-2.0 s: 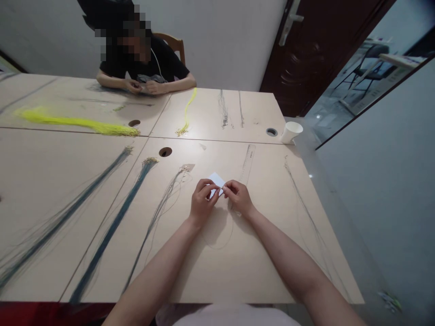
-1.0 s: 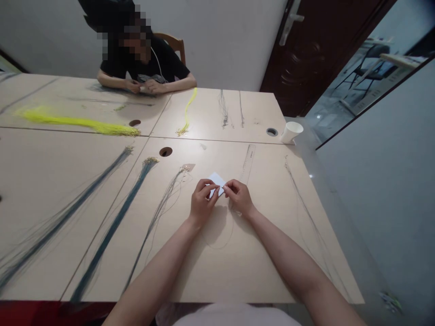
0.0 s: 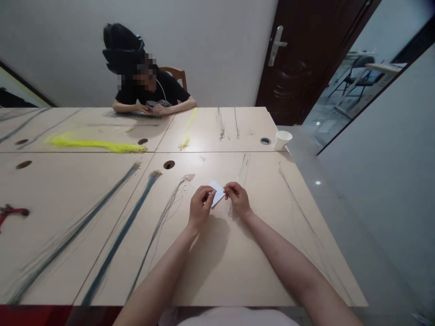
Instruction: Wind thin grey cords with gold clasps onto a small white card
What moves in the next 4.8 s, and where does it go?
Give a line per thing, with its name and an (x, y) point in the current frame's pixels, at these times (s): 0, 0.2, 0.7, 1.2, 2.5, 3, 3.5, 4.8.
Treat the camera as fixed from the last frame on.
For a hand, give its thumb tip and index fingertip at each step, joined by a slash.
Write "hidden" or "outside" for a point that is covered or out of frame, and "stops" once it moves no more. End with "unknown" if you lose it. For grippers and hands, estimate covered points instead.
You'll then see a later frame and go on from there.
thin grey cord with gold clasps: (219, 244) (219, 247) (215, 255) (211, 264) (215, 260) (215, 258) (217, 252) (219, 249)
left hand: (214, 193)/(215, 195) (213, 195)/(214, 195) (211, 205)/(217, 205) (212, 209)/(214, 214) (212, 203)/(213, 206) (215, 192)/(216, 195) (211, 190)/(213, 193) (213, 192)/(213, 192)
right hand: (227, 189)/(225, 190) (228, 191)/(226, 192) (227, 202)/(223, 203) (218, 206)/(213, 206) (216, 202)/(212, 203) (218, 191)/(215, 193) stops

